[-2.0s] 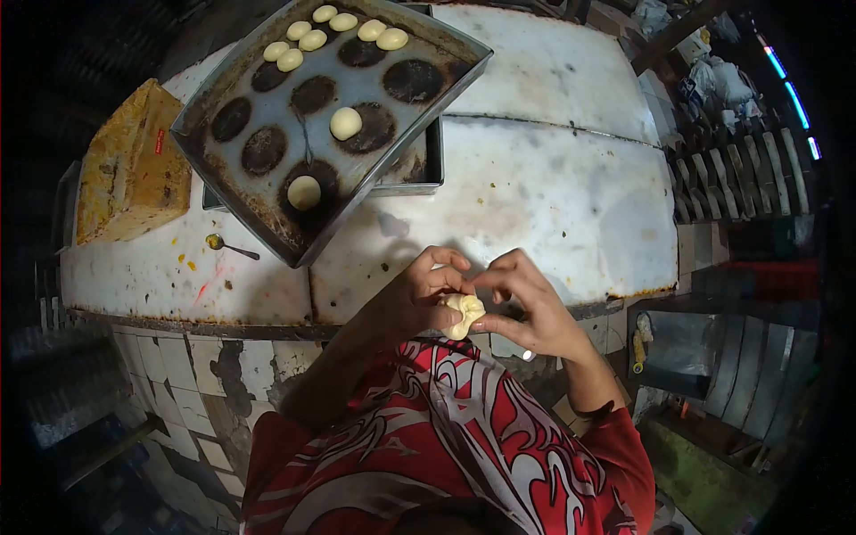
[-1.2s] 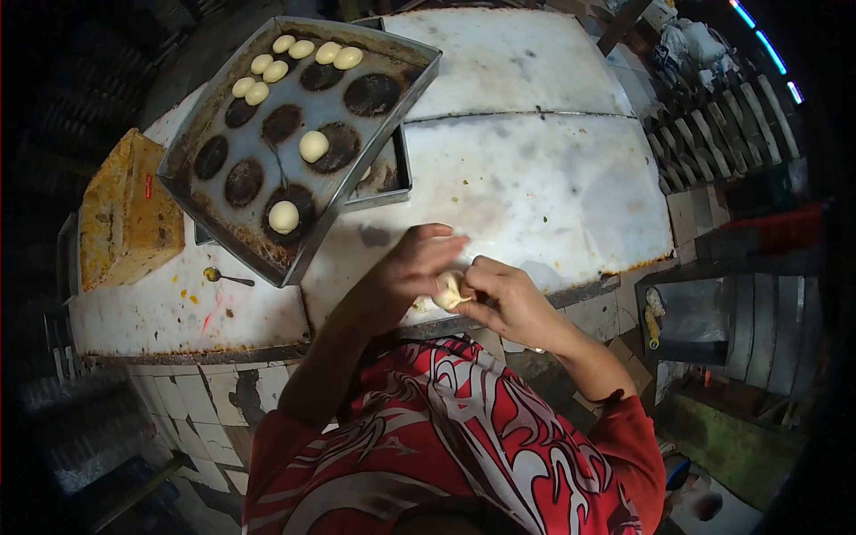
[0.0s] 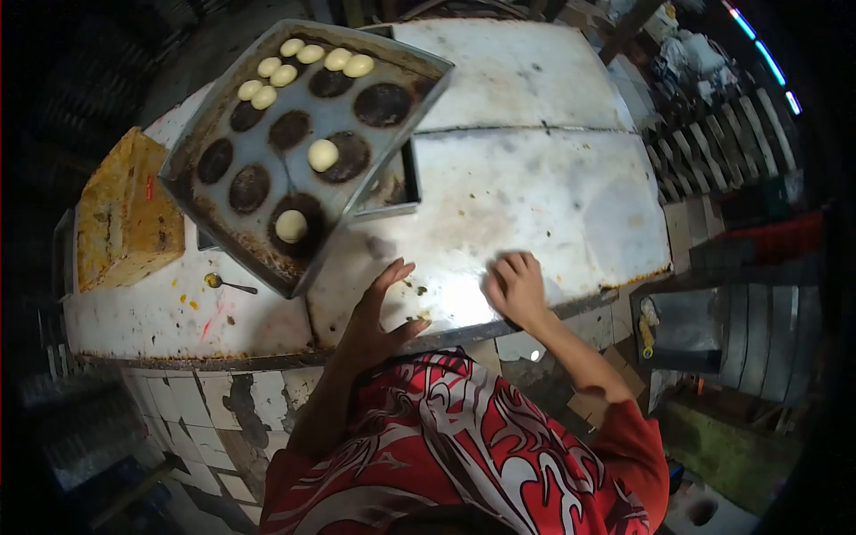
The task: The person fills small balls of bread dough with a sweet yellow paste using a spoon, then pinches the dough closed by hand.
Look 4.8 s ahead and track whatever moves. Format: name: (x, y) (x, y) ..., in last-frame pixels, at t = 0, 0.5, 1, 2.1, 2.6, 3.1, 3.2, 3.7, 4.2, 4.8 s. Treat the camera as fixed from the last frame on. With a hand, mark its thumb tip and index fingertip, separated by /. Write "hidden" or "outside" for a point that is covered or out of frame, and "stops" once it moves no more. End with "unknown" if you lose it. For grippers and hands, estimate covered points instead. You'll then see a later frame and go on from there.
metal spoon: (229, 285) (229, 285) (229, 285) hidden (235, 279) (190, 329) (196, 331) (201, 308) (198, 319) (195, 331)
pale dough ball: (437, 177) (372, 88) hidden (379, 110) stops
pale dough ball: (358, 66) (358, 66) hidden (258, 342) (230, 362) (219, 327) (216, 332) (204, 345) (222, 359) (192, 330)
left hand: (421, 324)/(396, 262) (310, 361)/(296, 303) (300, 307)/(273, 261) (231, 361)/(223, 327) (179, 362)/(184, 352) (148, 339)/(153, 328) (147, 345)/(152, 333) (156, 372)/(155, 342) (174, 381)/(178, 357) (138, 358)/(142, 341)
right hand: (499, 276)/(500, 263) (365, 88)/(377, 80) (326, 89)/(347, 78) (255, 347)/(252, 330) (226, 288)/(224, 278) (178, 335)/(166, 336) (185, 336)/(172, 336) (180, 318)/(185, 319) (193, 297)/(195, 292) (175, 340)/(166, 336)

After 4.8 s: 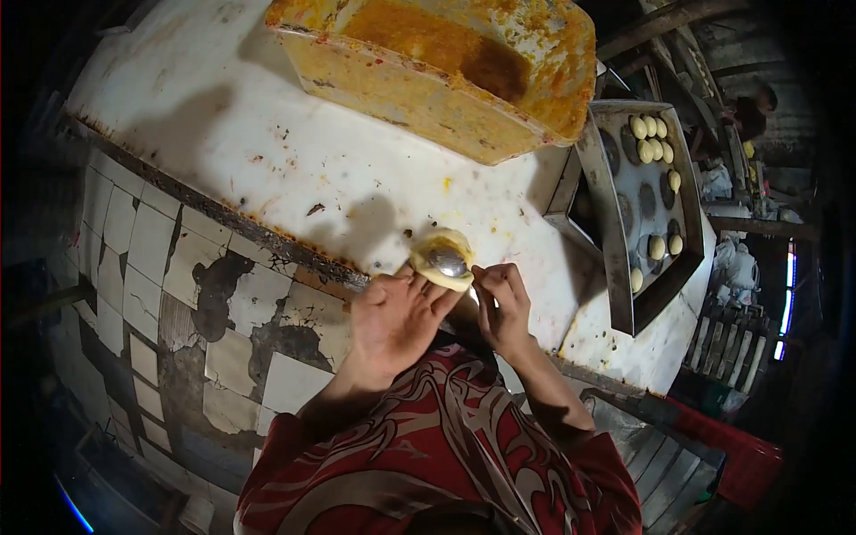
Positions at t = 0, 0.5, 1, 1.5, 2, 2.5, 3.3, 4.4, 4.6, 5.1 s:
metal spoon: (460, 270) (530, 252) (527, 254) (527, 254) (527, 254) (527, 254) (527, 254) (527, 254) (525, 249) (547, 221)
pale dough ball: (441, 259) (475, 293) (589, 356) (643, 363) (635, 340) (635, 304) (626, 215) stops
pale dough ball: (674, 181) (674, 181) (674, 181) (674, 181) (674, 181) (674, 181) (674, 181) (517, 321) (485, 314) (546, 284)
left hand: (401, 275)/(431, 251) (469, 293)/(483, 267) (593, 357)/(604, 341) (656, 362)/(653, 361) (641, 355)/(661, 344) (628, 386)/(637, 366) (504, 345)/(502, 320) (600, 378)/(603, 359) (559, 372)/(561, 354) (530, 291)/(534, 244)
right hand: (477, 284)/(479, 274) (547, 275)/(549, 264) (616, 369)/(620, 357) (654, 384)/(662, 376) (663, 337)/(656, 334) (637, 341)/(639, 339) (662, 181)/(662, 183) (616, 330)/(605, 331) (557, 291)/(557, 281) (544, 139)/(543, 131)

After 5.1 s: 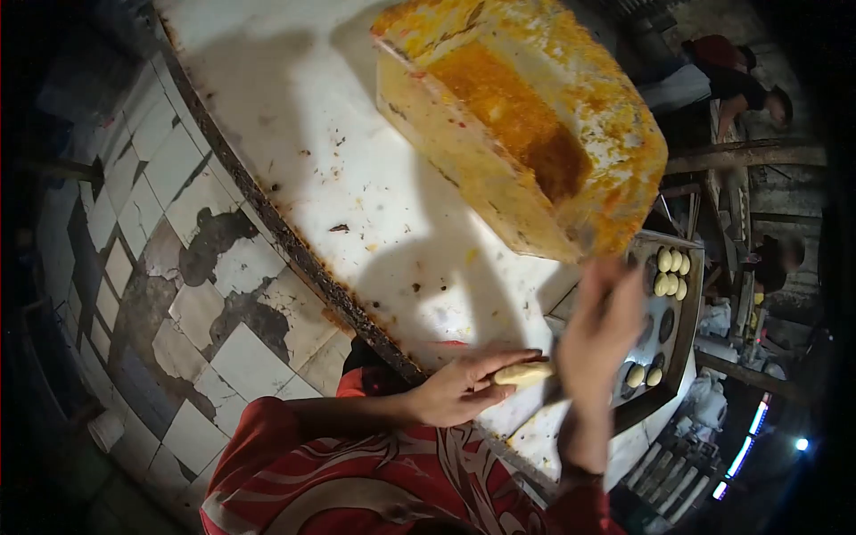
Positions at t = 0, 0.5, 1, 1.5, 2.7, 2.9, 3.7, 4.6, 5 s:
metal spoon: (548, 326) (588, 306) (641, 277) (515, 349) (512, 370) stops
pale dough ball: (522, 373) (413, 335) (474, 304) (480, 311) (580, 455) (583, 459) (594, 480) (649, 333) (649, 333)
pale dough ball: (661, 285) (661, 285) (661, 285) (661, 285) (661, 285) (661, 285) (663, 280) (505, 451) (526, 469)
left hand: (508, 391)/(529, 350) (394, 300)/(405, 308) (438, 300)/(497, 279) (491, 373)/(515, 320) (586, 473)/(601, 463) (577, 483)/(600, 473) (658, 303)/(667, 291) (506, 463)/(505, 441) (522, 473)/(530, 462)
right hand: (581, 270)/(584, 262) (515, 177)/(500, 166) (670, 292)/(658, 280) (523, 376)/(528, 367) (581, 481)/(585, 476) (595, 463)/(595, 459) (600, 481)/(606, 474) (581, 479)/(595, 466) (570, 443)/(566, 435)

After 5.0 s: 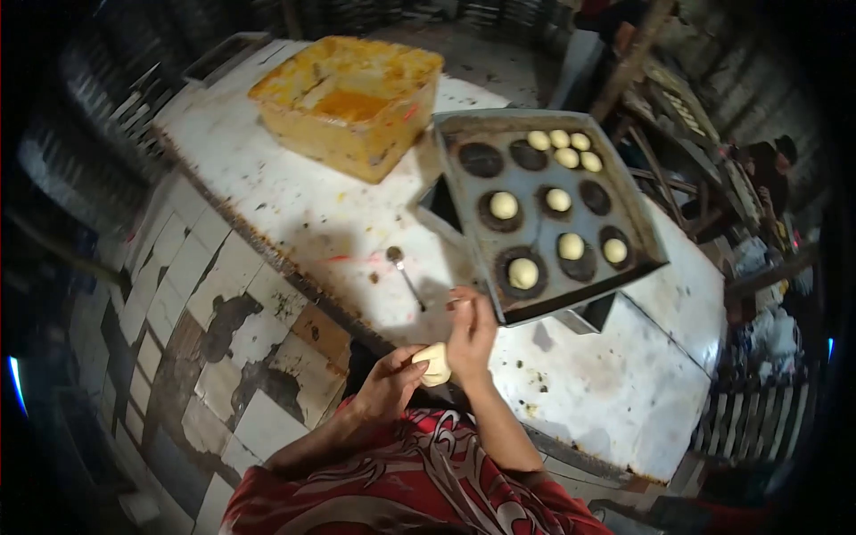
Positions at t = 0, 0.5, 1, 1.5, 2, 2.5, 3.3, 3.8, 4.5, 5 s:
metal spoon: (404, 276) (403, 266) (338, 84) (352, 93) (369, 102) (378, 202) (424, 292) stops
pale dough ball: (432, 364) (325, 260) (277, 176) (239, 220) (285, 178) (316, 192) (477, 415) (499, 400) (297, 244) (319, 281)
left hand: (421, 363)/(430, 348) (323, 269)/(320, 253) (274, 190)/(292, 165) (233, 223)/(252, 218) (265, 172)/(294, 167) (289, 182)/(322, 178) (467, 412)/(493, 375) (484, 386)/(507, 379) (281, 237)/(306, 231) (302, 270)/(324, 265)
right hand: (459, 301)/(453, 294) (401, 273)/(405, 268) (331, 84)/(338, 83) (336, 136)/(336, 136) (367, 94)/(380, 99) (375, 203)/(381, 201) (491, 391)/(481, 400) (490, 430)/(508, 415) (295, 270)/(320, 243) (326, 313)/(333, 299)

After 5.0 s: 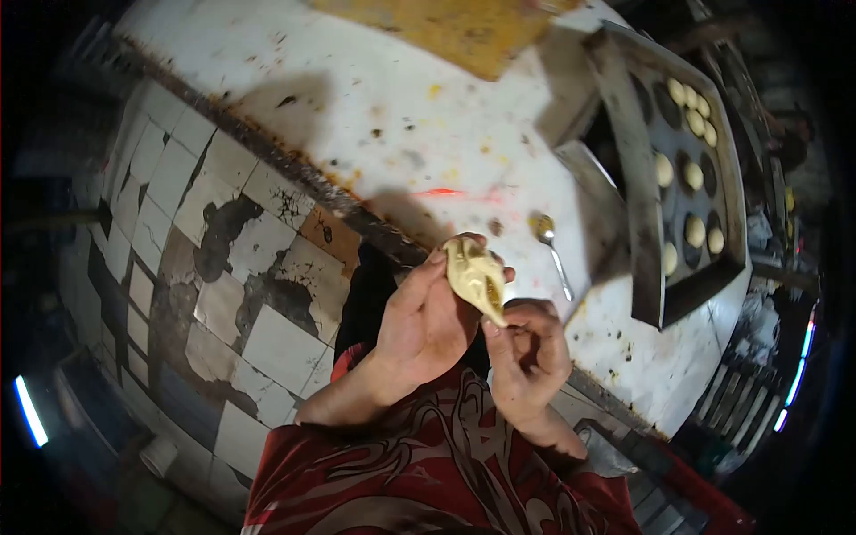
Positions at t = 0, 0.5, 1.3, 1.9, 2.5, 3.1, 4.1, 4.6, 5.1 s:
pale dough ball: (475, 278) (633, 431) (627, 384) (531, 315) (639, 384) (670, 431) (662, 403) (659, 393) (638, 88)
left hand: (435, 253)/(480, 245) (648, 437)/(650, 422) (625, 376)/(635, 360) (535, 336)/(569, 241) (651, 361)/(668, 362) (668, 442)/(698, 391) (643, 375)/(663, 358) (575, 359)/(590, 337) (499, 285)/(510, 258)
right hand: (485, 330)/(505, 313) (639, 446)/(654, 439) (613, 417)/(634, 410) (562, 338)/(586, 317) (630, 404)/(663, 396) (671, 440)/(687, 432) (650, 379)/(654, 377) (664, 391)/(665, 378) (641, 88)/(644, 78)

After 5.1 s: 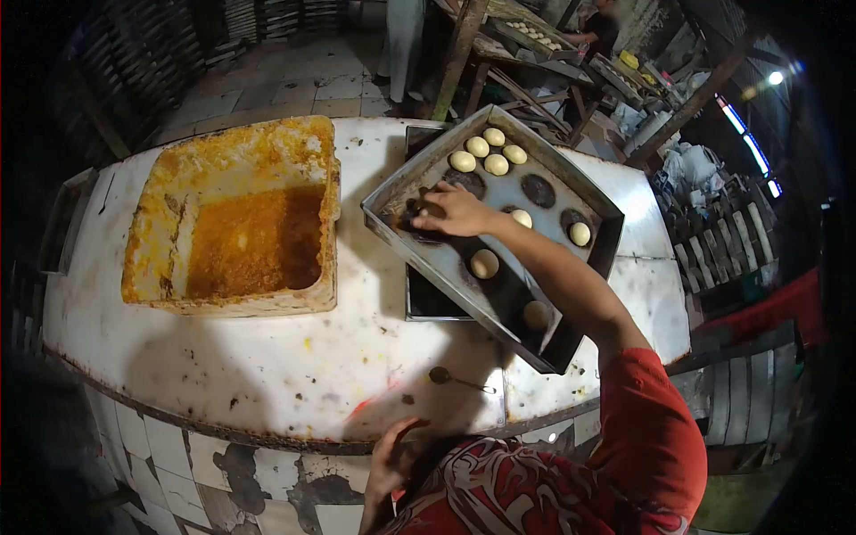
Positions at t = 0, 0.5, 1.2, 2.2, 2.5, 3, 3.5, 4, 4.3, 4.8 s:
pale dough ball: (463, 160) (487, 181) (442, 428) (212, 405) (179, 399) (184, 407) (462, 412) (487, 420) (435, 410) (194, 386)
left hand: (422, 446)/(419, 425) (462, 459)/(459, 428) (448, 421)/(436, 411) (191, 393)/(197, 383) (163, 391)/(168, 383) (169, 400)/(173, 390) (482, 411)/(465, 385) (504, 407)/(503, 402) (431, 403)/(434, 391) (185, 385)/(191, 374)
right hand: (426, 216)/(425, 197) (490, 205)/(496, 175) (679, 394)/(686, 389) (619, 424)/(630, 414) (568, 425)/(591, 410) (610, 399)/(629, 391) (586, 392)/(587, 376) (637, 377)/(643, 356) (622, 372)/(638, 365) (479, 437)/(506, 411)

